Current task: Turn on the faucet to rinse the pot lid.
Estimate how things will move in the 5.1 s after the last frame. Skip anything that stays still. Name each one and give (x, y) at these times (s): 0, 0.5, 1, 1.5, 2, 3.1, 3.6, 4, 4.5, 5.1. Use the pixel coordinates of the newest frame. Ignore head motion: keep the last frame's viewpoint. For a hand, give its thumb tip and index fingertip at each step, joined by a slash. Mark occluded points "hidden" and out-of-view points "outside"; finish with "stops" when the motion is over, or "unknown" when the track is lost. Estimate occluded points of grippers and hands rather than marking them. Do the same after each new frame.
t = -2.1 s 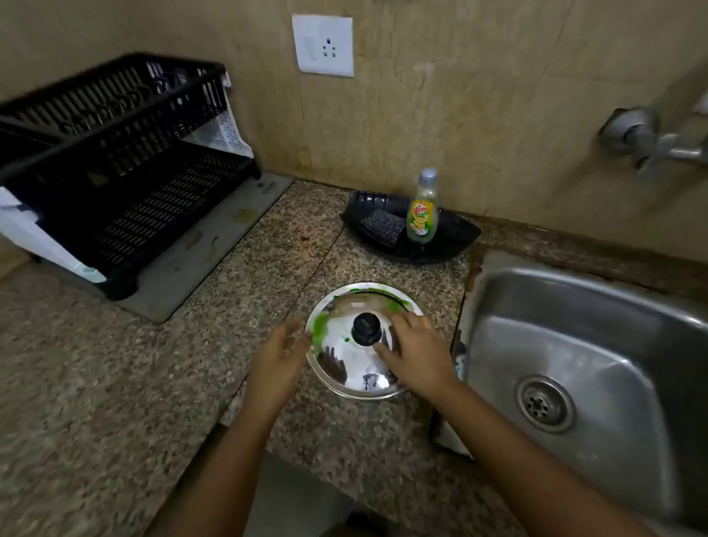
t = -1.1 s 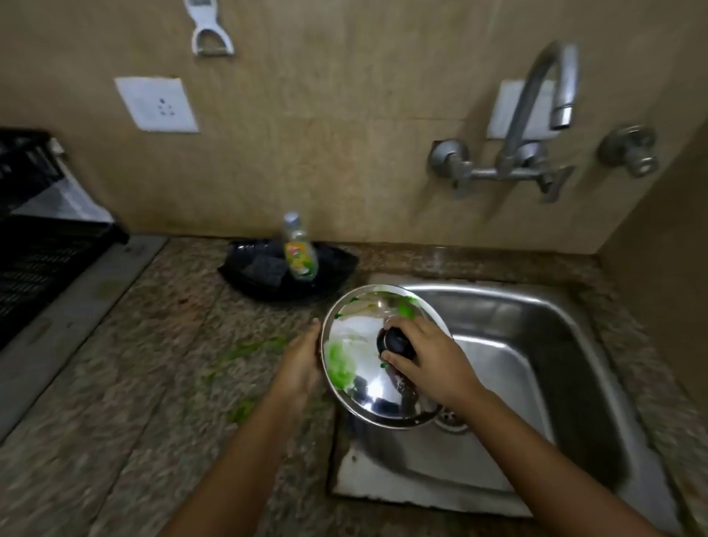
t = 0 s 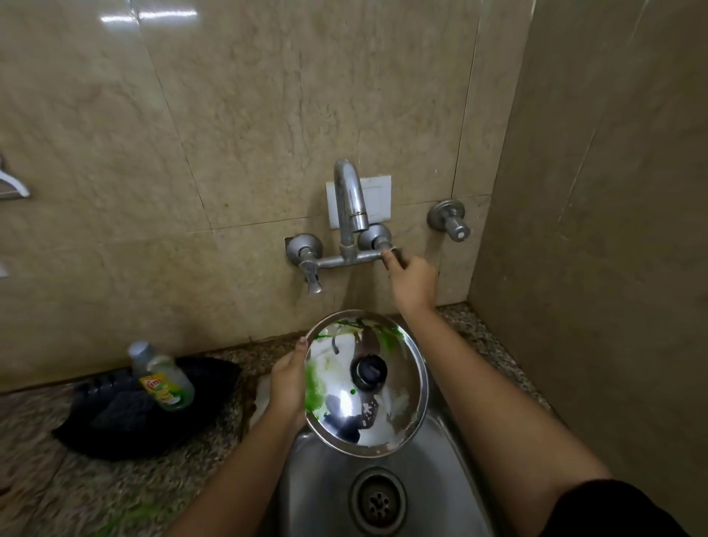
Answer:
steel pot lid with black knob: (366, 383) (374, 387) (378, 387) (377, 394) (382, 396) (372, 377) (379, 388) (375, 386) (361, 368) (346, 373)
left hand: (306, 339)/(324, 351) (315, 341)/(332, 352) (318, 341)/(336, 351) (316, 349)/(334, 359) (318, 352)/(337, 363) (306, 343)/(324, 354) (313, 347)/(330, 355) (310, 346)/(326, 353) (299, 340)/(313, 348) (287, 349)/(300, 366)
right hand: (386, 248)/(389, 273) (396, 255)/(390, 268) (353, 342)/(371, 317) (342, 355)/(354, 328) (334, 360)/(333, 351) (384, 278)/(395, 271) (317, 364)/(315, 336) (337, 337)/(337, 324) (391, 308)/(378, 298) (383, 343)/(375, 320)

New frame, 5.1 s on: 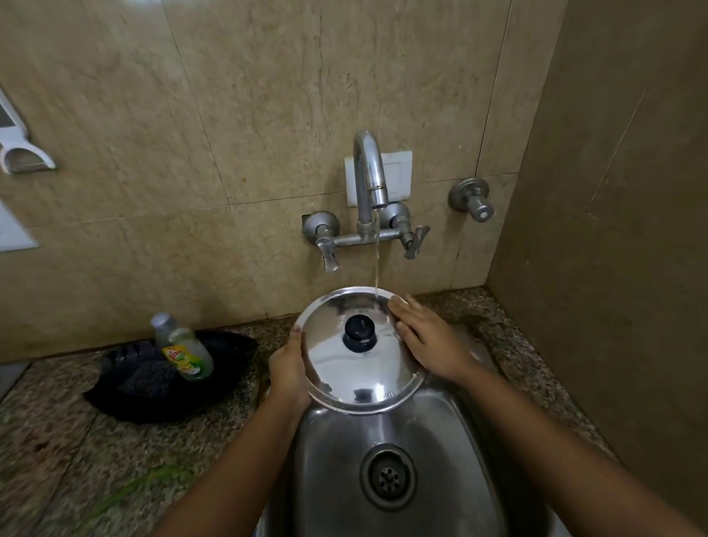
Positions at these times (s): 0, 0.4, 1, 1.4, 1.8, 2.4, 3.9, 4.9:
steel pot lid with black knob: (361, 350) (375, 329) (380, 343) (378, 388) (381, 394) (376, 391) (385, 431) (381, 391)
left hand: (303, 324)/(315, 341) (313, 308)/(331, 326) (325, 312)/(343, 333) (326, 353)/(341, 375) (335, 356)/(349, 375) (320, 365)/(338, 378) (333, 405)/(344, 406) (327, 368)/(341, 376)
right hand: (398, 322)/(391, 299) (416, 309)/(404, 297) (374, 326)/(384, 317) (371, 374)/(384, 363) (345, 382)/(342, 343) (367, 448)/(339, 424) (407, 392)/(405, 385) (360, 448)/(352, 408)

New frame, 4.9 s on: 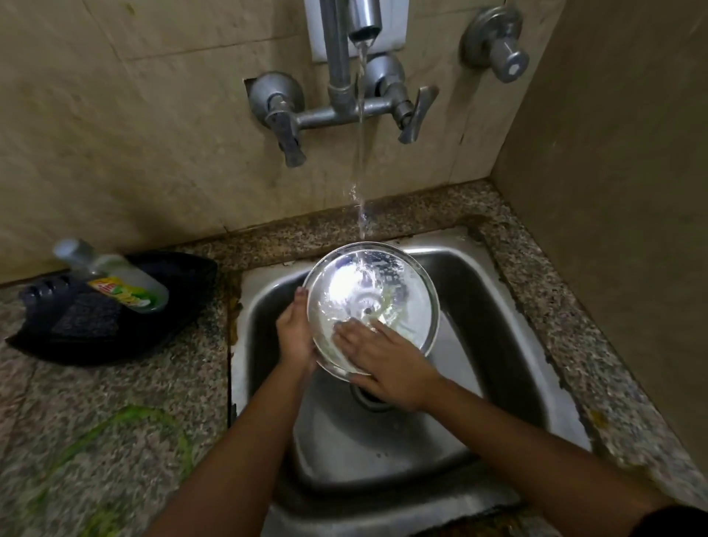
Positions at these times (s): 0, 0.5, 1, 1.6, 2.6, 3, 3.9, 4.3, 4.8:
steel pot lid with black knob: (371, 311) (376, 311) (370, 311) (361, 322) (369, 319) (366, 322) (370, 323) (374, 319) (372, 325)
left hand: (306, 290)/(323, 298) (310, 289)/(329, 297) (300, 290)/(319, 298) (292, 297)/(312, 305) (335, 284)/(336, 278) (343, 291)/(344, 277) (347, 283)/(348, 275) (347, 286)/(349, 274) (351, 273)/(355, 273)
right hand: (349, 372)/(338, 332) (342, 353)/(332, 315) (339, 369)/(327, 328) (365, 380)/(347, 340) (326, 269)/(321, 265) (330, 264)/(336, 265) (350, 253)/(348, 251) (369, 241)/(372, 254) (343, 250)/(347, 258)

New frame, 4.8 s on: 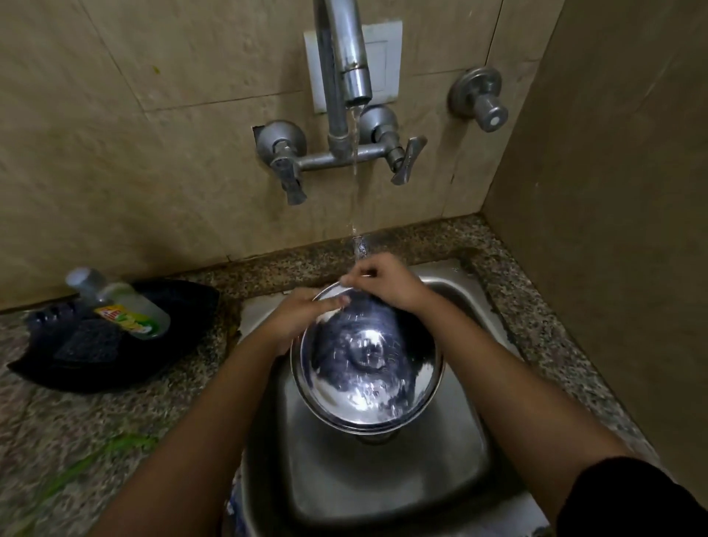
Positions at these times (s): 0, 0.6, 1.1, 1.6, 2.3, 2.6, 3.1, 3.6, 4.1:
steel pot lid with black knob: (367, 354) (367, 352) (374, 331) (354, 336) (363, 336) (373, 330) (362, 331) stops
left hand: (347, 303)/(351, 303) (319, 285)/(337, 299) (304, 296)/(329, 307) (284, 304)/(309, 314) (325, 313)/(326, 309) (340, 298)/(341, 295) (342, 283)/(345, 279) (330, 295)/(335, 292) (342, 290)/(349, 278)
right hand: (340, 281)/(344, 288) (349, 267)/(357, 277) (333, 302)/(344, 261) (369, 298)/(384, 258) (403, 280)/(400, 262) (418, 272)/(408, 267) (377, 254)/(370, 254) (396, 260)/(391, 279) (329, 268)/(323, 266)

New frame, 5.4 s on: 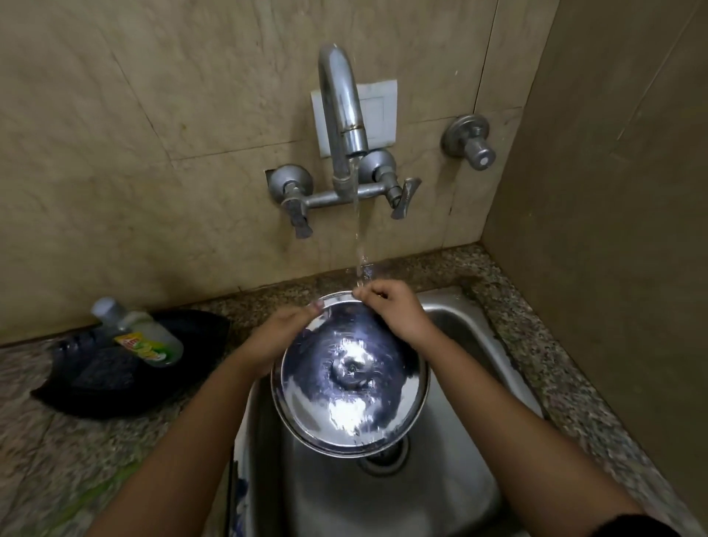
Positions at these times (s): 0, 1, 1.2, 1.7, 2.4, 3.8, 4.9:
steel pot lid with black knob: (351, 372) (362, 348) (343, 351) (351, 370) (378, 360) (358, 356) (332, 321)
left hand: (323, 302)/(329, 321) (299, 308)/(323, 329) (290, 308)/(306, 328) (305, 351)/(323, 354) (338, 295)/(352, 323) (330, 292)/(330, 314) (269, 305)/(284, 312)
right hand: (354, 290)/(353, 303) (315, 382)/(309, 335) (368, 410)/(335, 381) (382, 337)/(378, 344) (354, 292)/(354, 285) (345, 286)/(357, 296) (401, 291)/(381, 297)

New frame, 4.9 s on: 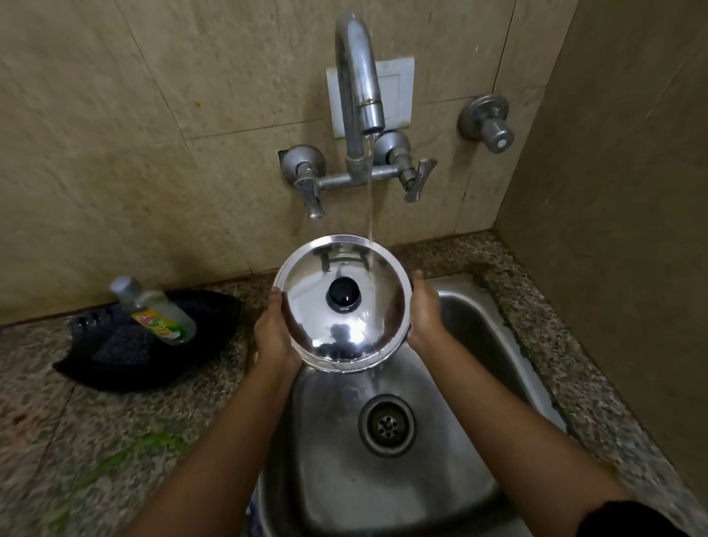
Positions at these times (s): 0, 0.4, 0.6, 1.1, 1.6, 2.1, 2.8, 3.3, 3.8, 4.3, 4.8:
steel pot lid with black knob: (343, 303) (377, 300) (374, 292) (364, 296) (372, 343) (365, 341) (355, 300) (372, 333) (343, 306) (390, 301) (364, 296)
left hand: (281, 285)/(296, 292) (325, 269)/(336, 289) (323, 258)/(327, 286) (308, 267)/(316, 290) (358, 275)/(346, 298) (334, 284)/(339, 300) (298, 282)/(313, 294) (320, 294)/(341, 306) (297, 280)/(307, 289) (307, 282)/(345, 311) (311, 264)/(321, 268)
right hand: (412, 275)/(392, 281) (436, 285)/(426, 284) (430, 274)/(423, 277) (423, 276)/(414, 276) (369, 271)/(381, 283) (349, 270)/(355, 268) (395, 322)/(374, 293) (394, 299)/(393, 284) (416, 321)/(391, 294) (413, 288)/(411, 280) (415, 213)/(419, 207)

